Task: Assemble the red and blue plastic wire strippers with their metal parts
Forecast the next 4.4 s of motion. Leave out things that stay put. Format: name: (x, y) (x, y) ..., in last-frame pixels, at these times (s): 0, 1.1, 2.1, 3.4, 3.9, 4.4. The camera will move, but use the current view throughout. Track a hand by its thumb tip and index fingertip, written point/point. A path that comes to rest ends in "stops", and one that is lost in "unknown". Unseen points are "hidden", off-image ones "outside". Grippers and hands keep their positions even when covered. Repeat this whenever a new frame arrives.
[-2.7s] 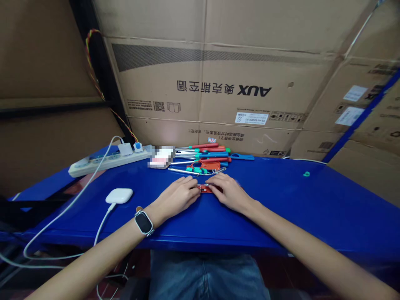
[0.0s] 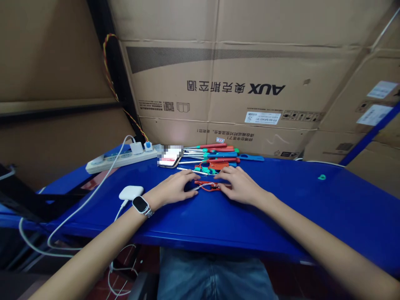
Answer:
left hand: (197, 191)/(201, 181) (198, 185)/(200, 188) (198, 185)/(203, 182) (198, 185)/(201, 189) stops

